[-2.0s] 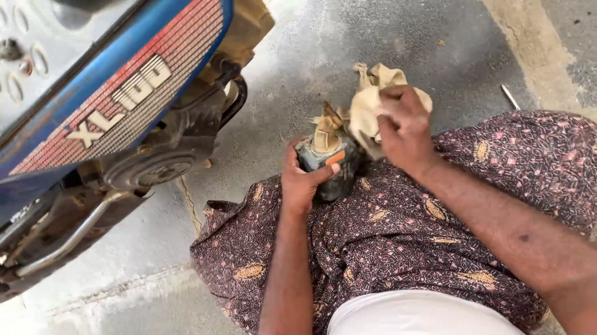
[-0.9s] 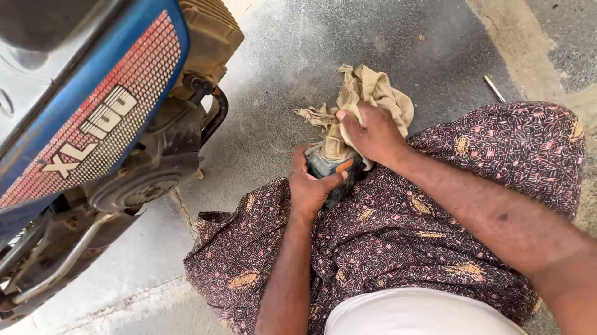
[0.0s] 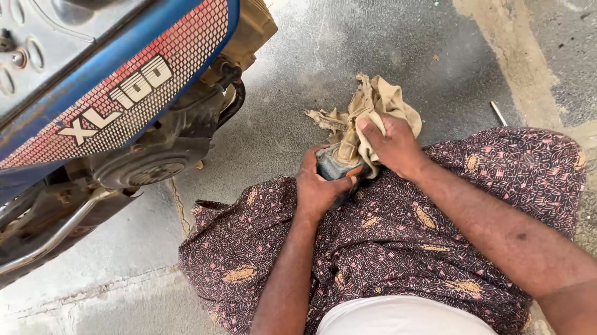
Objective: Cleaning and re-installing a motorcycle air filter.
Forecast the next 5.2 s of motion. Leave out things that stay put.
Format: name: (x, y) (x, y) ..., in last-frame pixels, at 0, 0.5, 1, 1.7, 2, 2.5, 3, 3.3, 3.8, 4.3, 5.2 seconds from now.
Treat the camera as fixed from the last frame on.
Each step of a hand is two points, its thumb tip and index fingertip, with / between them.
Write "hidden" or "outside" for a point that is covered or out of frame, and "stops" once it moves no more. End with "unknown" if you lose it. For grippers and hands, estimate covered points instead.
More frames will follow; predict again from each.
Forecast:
black air filter housing with intake tube: (341, 164) (328, 166) (346, 184) (340, 182) (336, 177) (332, 173) (333, 178) (327, 174) (330, 173) (326, 179) (311, 169)
beige cloth rag: (373, 112) (384, 114) (370, 121) (379, 115) (376, 118) (373, 120) (370, 122) (372, 119) (373, 127) (369, 128) (375, 128)
left hand: (353, 178)/(329, 147) (327, 177)/(309, 142) (318, 197)/(332, 150) (323, 192)/(328, 148) (324, 187)/(321, 148) (321, 183)/(313, 143) (312, 187)/(314, 144) (319, 180)/(315, 146) (308, 181)/(310, 145) (301, 182)/(309, 142) (285, 160)/(291, 147)
right hand: (361, 124)/(356, 126) (368, 128)/(364, 122) (358, 151)/(354, 145) (372, 138)/(362, 133) (365, 151)/(360, 138) (357, 147)/(359, 139) (358, 158)/(351, 150) (357, 161)/(353, 158) (394, 106)/(395, 109) (362, 168)/(348, 163) (365, 173)/(345, 167)

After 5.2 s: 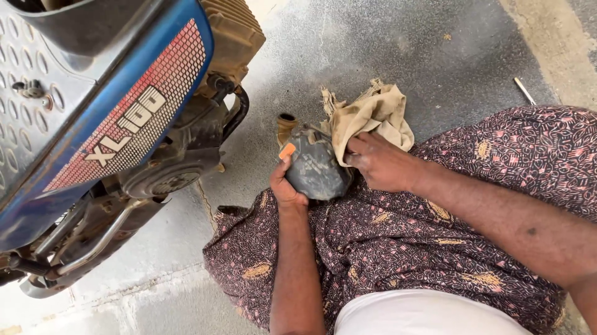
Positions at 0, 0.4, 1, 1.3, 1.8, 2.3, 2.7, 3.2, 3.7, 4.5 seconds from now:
black air filter housing with intake tube: (315, 164) (318, 162) (312, 140) (297, 137) (314, 162) (313, 164) (314, 159) (309, 156) (289, 155) (323, 162)
beige cloth rag: (373, 117) (363, 119) (353, 122) (364, 119) (357, 116) (361, 119) (357, 107) (361, 113) (368, 124) (362, 118)
left hand: (289, 157)/(294, 143) (288, 158)/(296, 142) (315, 148)/(291, 122) (311, 142)/(274, 120) (279, 162)/(289, 144) (280, 162)/(290, 142) (287, 156)/(289, 144) (273, 158)/(279, 143) (255, 165)/(259, 147) (290, 165)/(295, 140)
right hand: (367, 163)/(346, 160) (377, 118)/(372, 108) (386, 101)/(378, 87) (387, 92)/(388, 92) (364, 148)/(354, 140) (355, 171)/(338, 165) (367, 139)/(365, 128) (359, 128)/(353, 116) (370, 170)/(361, 165) (351, 152)/(348, 135)

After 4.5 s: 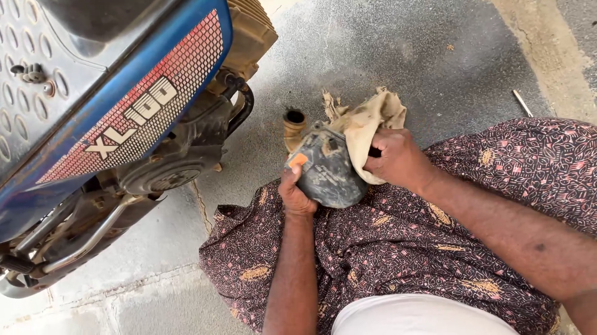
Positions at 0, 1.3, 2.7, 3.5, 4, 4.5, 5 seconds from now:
screwdriver with green and yellow handle: (523, 104) (523, 104) (523, 104) (523, 104) (523, 104) (453, 119) (389, 180)
left hand: (295, 169)/(300, 145) (329, 176)/(314, 148) (317, 173)/(303, 143) (307, 186)/(300, 139) (311, 181)/(297, 142) (314, 179)/(298, 142) (321, 182)/(306, 145)
right hand: (357, 159)/(355, 142) (367, 167)/(359, 154) (349, 165)/(341, 142) (529, 73)/(550, 71) (560, 118)/(546, 125) (464, 131)/(449, 98) (399, 200)/(383, 173)

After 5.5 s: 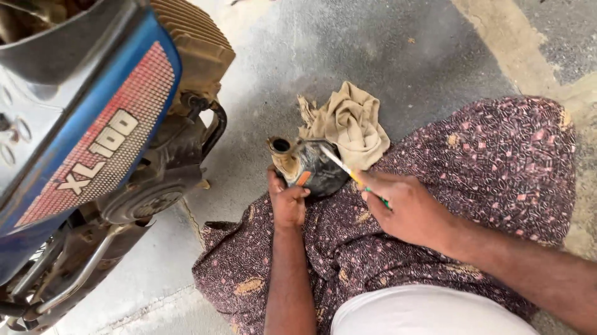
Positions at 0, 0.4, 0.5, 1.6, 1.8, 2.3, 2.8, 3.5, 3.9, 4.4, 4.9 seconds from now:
black air filter housing with intake tube: (312, 167) (314, 169) (313, 170) (322, 168) (321, 168) (320, 172) (321, 171) (316, 176) (316, 183) (317, 180) (318, 169)
screwdriver with green and yellow handle: (358, 180) (351, 162) (359, 180) (359, 177) (357, 176) (365, 185) (359, 170) (371, 165) (368, 170) (369, 170) (370, 160)
left hand: (302, 192)/(282, 157) (305, 194)/(282, 159) (304, 193)/(282, 159) (318, 194)/(293, 162) (319, 195)/(292, 165) (320, 200)/(292, 171) (324, 200)/(292, 174) (302, 204)/(288, 161) (302, 207)/(294, 163) (301, 202)/(298, 157) (303, 194)/(294, 152)
right hand: (367, 193)/(356, 168) (361, 191)/(353, 160) (367, 197)/(354, 167) (379, 209)/(364, 175) (374, 206)/(360, 173) (385, 215)/(364, 178) (371, 199)/(365, 171) (382, 172)/(370, 162) (383, 172)/(371, 165) (385, 172)/(370, 164) (382, 164)/(370, 154)

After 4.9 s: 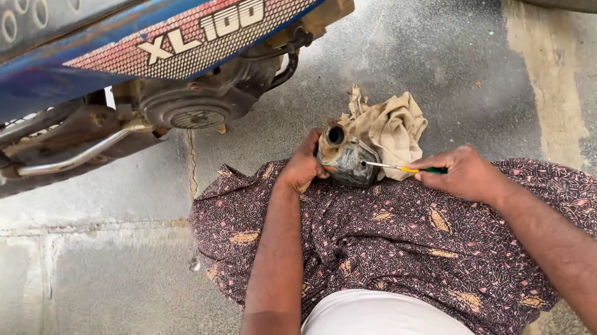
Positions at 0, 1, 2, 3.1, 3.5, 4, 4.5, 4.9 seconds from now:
screwdriver with green and yellow handle: (409, 169) (408, 166) (404, 151) (401, 148) (403, 150) (401, 148) (413, 125) (405, 117)
right hand: (416, 178)/(407, 165) (421, 176)/(411, 164) (419, 159)/(412, 153) (416, 157)/(409, 149) (417, 159)/(411, 150) (413, 150)/(408, 142) (397, 140)/(406, 126) (384, 128)/(385, 126)

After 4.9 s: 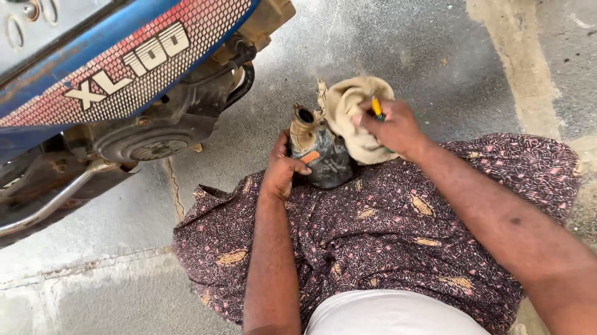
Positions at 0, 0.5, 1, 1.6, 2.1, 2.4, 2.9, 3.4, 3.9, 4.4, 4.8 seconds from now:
black air filter housing with intake tube: (322, 156) (323, 161) (317, 163) (318, 163) (314, 162) (312, 159) (312, 161) (308, 166) (306, 165) (310, 165) (314, 165)
screwdriver with green and yellow handle: (377, 108) (360, 138) (359, 144) (374, 124) (347, 139) (358, 131) (358, 152) (395, 186) hidden hidden hidden
left hand: (305, 171)/(302, 129) (303, 171)/(302, 132) (294, 170)/(289, 135) (294, 172)/(292, 137) (295, 170)/(291, 137) (292, 169)/(288, 137) (290, 169)/(286, 140) (286, 174)/(287, 147) (286, 172)/(284, 146) (292, 167)/(290, 148) (306, 155)/(294, 149)
right hand: (357, 122)/(359, 120) (354, 146)/(354, 135) (348, 153)/(355, 145) (361, 138)/(364, 138) (341, 147)/(346, 140) (347, 139)/(356, 136) (365, 158)/(353, 147) (366, 171)/(357, 173) (375, 169)/(356, 161) (363, 172)/(351, 167) (364, 171)/(357, 166)

